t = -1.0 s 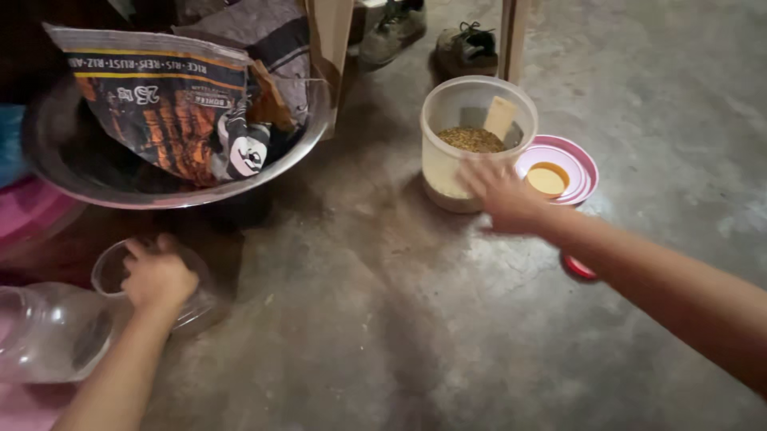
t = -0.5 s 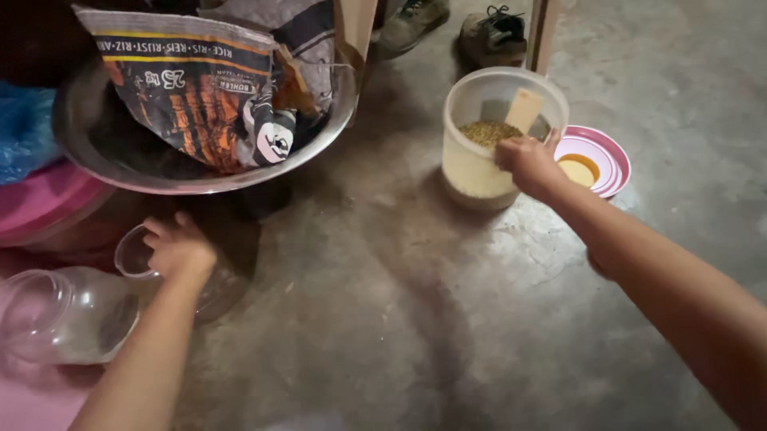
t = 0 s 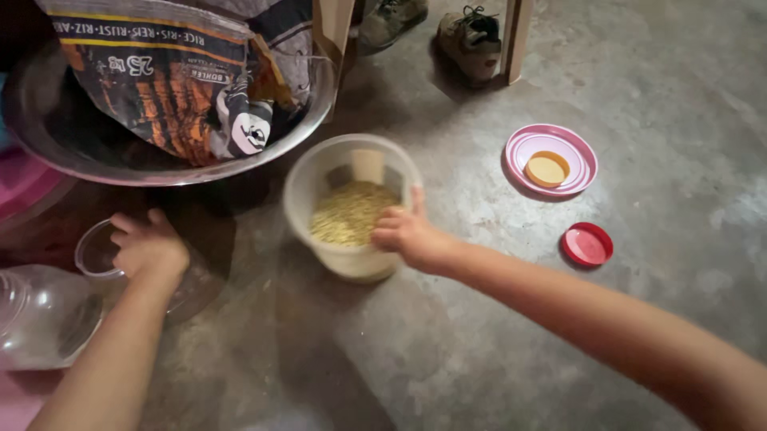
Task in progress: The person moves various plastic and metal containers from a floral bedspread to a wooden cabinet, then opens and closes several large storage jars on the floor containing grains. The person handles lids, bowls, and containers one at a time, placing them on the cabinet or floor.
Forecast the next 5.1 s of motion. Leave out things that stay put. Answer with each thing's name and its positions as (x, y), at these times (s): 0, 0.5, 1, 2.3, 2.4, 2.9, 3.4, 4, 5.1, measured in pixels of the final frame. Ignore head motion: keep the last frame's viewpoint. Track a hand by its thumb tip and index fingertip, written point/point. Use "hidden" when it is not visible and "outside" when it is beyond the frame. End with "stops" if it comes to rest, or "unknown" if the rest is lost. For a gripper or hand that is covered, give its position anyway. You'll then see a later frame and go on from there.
translucent plastic grain container: (354, 208) (302, 208) (306, 203) (326, 210) stops
large pink lid: (550, 159) (550, 159) (550, 159) (558, 156) (559, 159) (566, 293) (566, 293) (555, 295) (438, 224)
small red lid: (587, 244) (587, 244) (587, 244) (558, 161) (554, 167) (494, 249) (593, 277) (558, 321) (425, 238)
left hand: (162, 224)/(147, 217) (180, 252)/(138, 223) (275, 251)/(268, 233) (476, 277)/(472, 241) (477, 277)/(472, 238) (472, 293)/(462, 260) (481, 354)/(468, 317) (479, 350)/(469, 316) (467, 303)/(455, 267)
right hand: (386, 241)/(382, 243) (326, 245)/(316, 243) (389, 244)/(370, 214) (533, 202)/(545, 180) (536, 206)/(541, 187) (499, 277)/(491, 266) (581, 311)/(585, 302) (565, 345)/(612, 321) (485, 323)/(509, 289)

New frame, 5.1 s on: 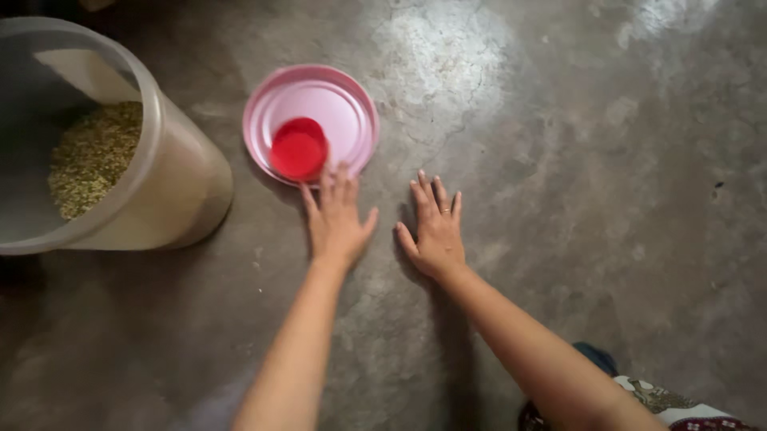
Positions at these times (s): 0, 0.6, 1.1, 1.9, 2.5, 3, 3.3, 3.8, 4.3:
large pink lid: (312, 125) (265, 100) (265, 100) (265, 100) (265, 100) (265, 100) (265, 100) hidden hidden
small red lid: (298, 148) (248, 120) (248, 120) (248, 120) (248, 120) (248, 120) (248, 120) hidden hidden
left hand: (375, 210)/(352, 172) (367, 221)/(350, 186) (369, 220)/(347, 177) (366, 225)/(353, 182) (347, 168)/(328, 133) outside unknown
right hand: (398, 227)/(415, 182) (396, 227)/(409, 187) (377, 210)/(391, 164) (369, 193)/(379, 148) (378, 156)/(362, 105) outside unknown

